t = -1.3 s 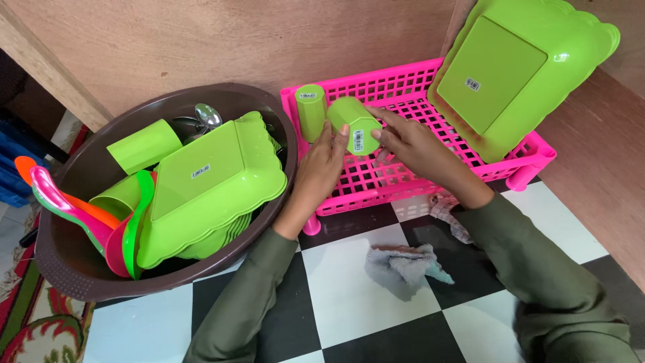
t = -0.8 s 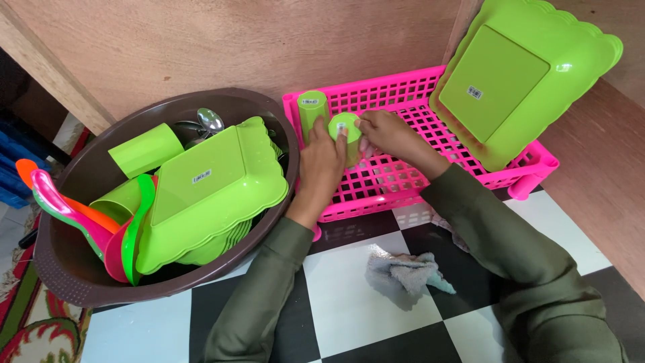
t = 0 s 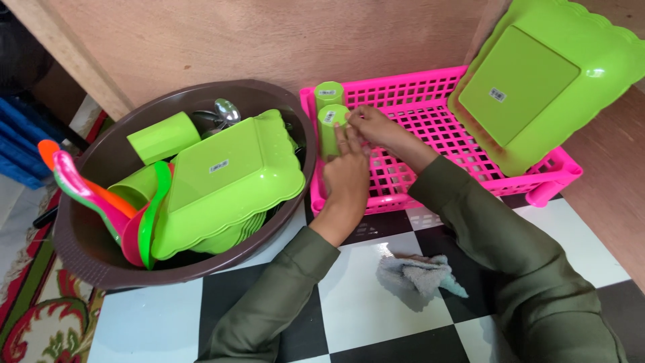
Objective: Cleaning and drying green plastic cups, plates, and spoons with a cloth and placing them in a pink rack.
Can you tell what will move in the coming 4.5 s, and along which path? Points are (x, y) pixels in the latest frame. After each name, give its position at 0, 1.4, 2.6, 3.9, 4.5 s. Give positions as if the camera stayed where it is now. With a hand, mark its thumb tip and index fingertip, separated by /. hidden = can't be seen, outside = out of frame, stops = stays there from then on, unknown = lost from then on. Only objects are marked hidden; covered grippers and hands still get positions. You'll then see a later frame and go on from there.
bunch of pink, orange and teal plastic spoons: (89, 194) (66, 179) (67, 192) (156, 90) (205, 125)
left hand: (363, 150)/(345, 125) (125, 192)/(110, 176) (56, 164)/(27, 162) (18, 169)/(14, 159) (133, 193)/(127, 185)
right hand: (347, 115)/(349, 124) (127, 185)/(114, 181) (103, 177)/(102, 170) (117, 124)/(136, 115) (195, 120)/(186, 115)

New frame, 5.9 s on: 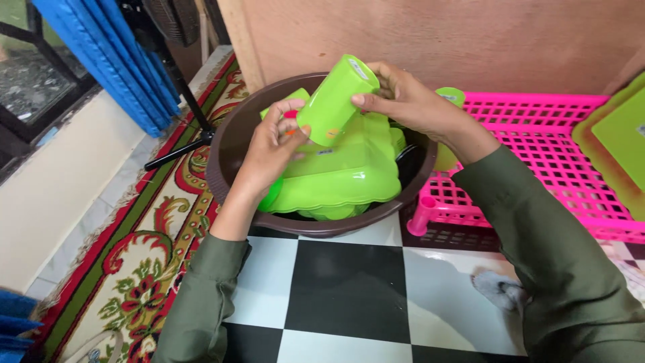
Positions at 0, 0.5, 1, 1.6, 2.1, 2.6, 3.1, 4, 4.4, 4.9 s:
green plastic cup: (336, 100) (375, 107) (515, 135) (543, 196) (514, 218) (500, 214) (492, 207) (494, 211) (492, 199) (486, 241)
pale grey-green cloth: (499, 289) (499, 289) (499, 289) (494, 293) (552, 291) (467, 246) (472, 231) (462, 221) (463, 237) (465, 230)
left hand: (309, 130)/(304, 107) (350, 140)/(335, 100) (512, 173)/(504, 91) (549, 195)/(535, 170) (508, 199)/(491, 178) (473, 197)/(496, 203) (466, 192)/(485, 200) (465, 194)/(486, 193) (472, 192)/(498, 200) (453, 209)/(485, 218)
right hand: (354, 103)/(348, 78) (377, 125)/(391, 71) (523, 161)/(538, 98) (541, 309)/(520, 267) (600, 296)/(591, 252) (512, 277)/(503, 251) (522, 262)/(508, 235) (541, 227)/(535, 200) (535, 247)/(523, 227) (519, 253)/(505, 229)

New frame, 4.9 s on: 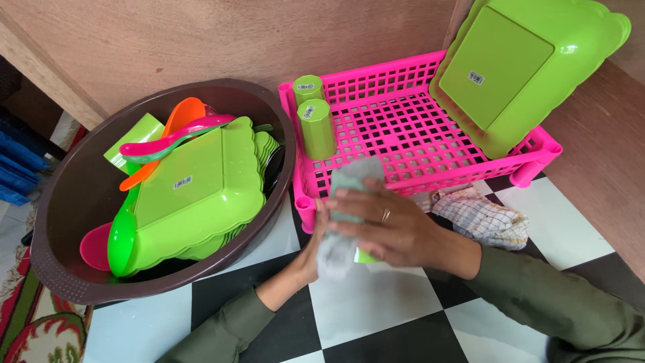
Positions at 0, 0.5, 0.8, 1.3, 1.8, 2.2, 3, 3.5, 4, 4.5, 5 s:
green plastic cup: (357, 222) (329, 192) (345, 194) (348, 212) (331, 195) (346, 193) (351, 227) (360, 205) (355, 207) (356, 226) (359, 208)
pale grey-green cloth: (347, 212) (329, 222) (341, 231) (344, 231) (334, 188) (349, 200) (337, 221) (372, 171) (348, 255) (338, 225) (363, 200)
left hand: (315, 203)/(354, 198) (289, 196)/(344, 182) (315, 187)/(355, 190) (337, 215)/(354, 204) (290, 185)/(330, 178) (318, 197)/(316, 182) (334, 231)/(321, 205) (319, 196)/(344, 187) (326, 198)/(343, 187) (321, 212)/(346, 219) (324, 199)/(331, 179)
right hand: (357, 239)/(332, 223) (356, 255)/(349, 206) (363, 243)/(348, 228) (358, 261)/(332, 243) (359, 234)/(362, 186) (395, 205)/(382, 185) (353, 239)/(342, 200) (391, 207)/(402, 188) (375, 251)/(366, 246) (355, 246)/(353, 198) (387, 218)/(396, 199)

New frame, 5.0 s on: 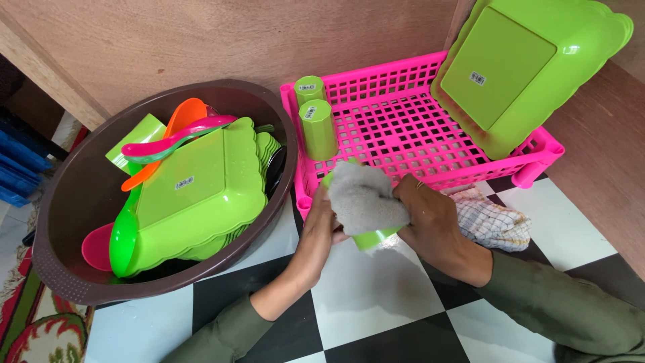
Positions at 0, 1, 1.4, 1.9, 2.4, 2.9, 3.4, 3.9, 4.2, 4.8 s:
green plastic cup: (361, 207) (361, 208) (351, 214) (351, 209) (345, 207) (341, 198) (362, 216) (366, 213) (368, 225) (301, 255)
pale grey-green cloth: (365, 199) (406, 184) (384, 212) (338, 229) (369, 192) (381, 189) (400, 232) (400, 227) (401, 223) (322, 250)
left hand: (325, 198)/(333, 178) (331, 199)/(346, 183) (350, 206)/(344, 181) (337, 233)/(346, 211) (307, 192)/(342, 185) (322, 194)/(324, 182) (341, 211)/(341, 193) (356, 235)/(336, 197) (342, 238)/(348, 206) (298, 273)/(280, 220)
right hand: (389, 217)/(398, 198) (381, 217)/(381, 190) (392, 234)/(387, 225) (385, 232)/(361, 182) (379, 217)/(389, 197) (383, 227)/(385, 224) (369, 242)/(342, 214) (378, 225)/(375, 217) (386, 247)/(375, 237) (332, 272)/(319, 268)

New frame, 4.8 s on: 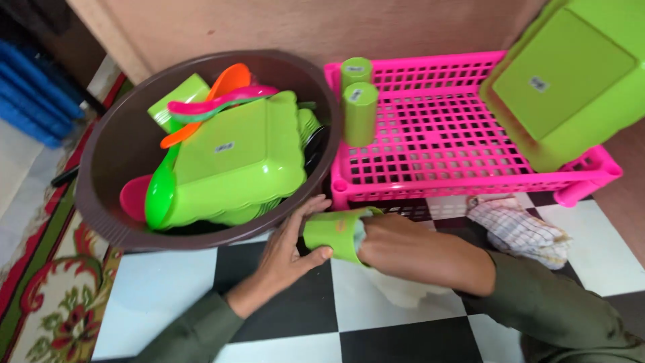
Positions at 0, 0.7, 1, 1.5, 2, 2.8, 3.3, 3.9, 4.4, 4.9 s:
green plastic cup: (338, 234) (323, 221) (325, 231) (329, 231) (330, 234) (329, 231) (327, 221) stops
pale grey-green cloth: (360, 232) (308, 222) hidden hidden hidden hidden hidden hidden (324, 225) (321, 225)
left hand: (333, 251)/(320, 196) (328, 250)/(306, 195) (325, 254)/(312, 203) (324, 252)/(314, 203) (324, 255)/(317, 207) (326, 253)/(313, 205) (323, 250)/(311, 200) (317, 245)/(310, 202) (331, 254)/(309, 203) (337, 255)/(306, 203)
right hand: (367, 256)/(354, 250) (345, 222)/(317, 209) (339, 244)/(331, 238) (337, 248)/(329, 238) (336, 252)/(322, 244) (301, 289)/(323, 240) (293, 232)/(317, 231) (305, 269)/(322, 240) (303, 220)/(324, 227) (335, 237)/(335, 233)

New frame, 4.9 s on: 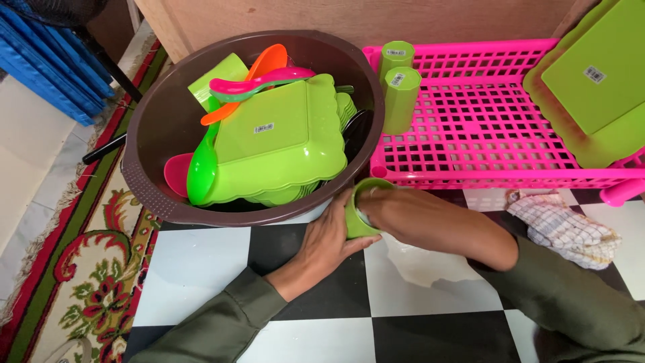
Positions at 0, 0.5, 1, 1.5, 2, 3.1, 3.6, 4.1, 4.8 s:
green plastic cup: (368, 209) (371, 213) (360, 201) (376, 214) (386, 228) (376, 211) (382, 208) (385, 225) (389, 217)
pale grey-green cloth: (365, 210) (358, 216) (351, 222) (355, 249) (381, 173) (393, 219) (395, 245) (396, 192) (425, 242)
left hand: (377, 241)/(348, 187) (375, 244)/(358, 187) (367, 237)/(347, 191) (341, 206)/(385, 213) (357, 211)/(369, 193) (345, 203)/(398, 217) (353, 207)/(393, 215) (363, 224)/(386, 223) (376, 238)/(373, 197)
right hand: (379, 223)/(379, 219) (362, 226)/(366, 233) (359, 220)/(357, 205) (383, 284)/(363, 265) (392, 178)/(392, 174) (420, 241)/(397, 211) (406, 267)/(393, 243) (421, 216)/(398, 183) (412, 211)/(408, 199)

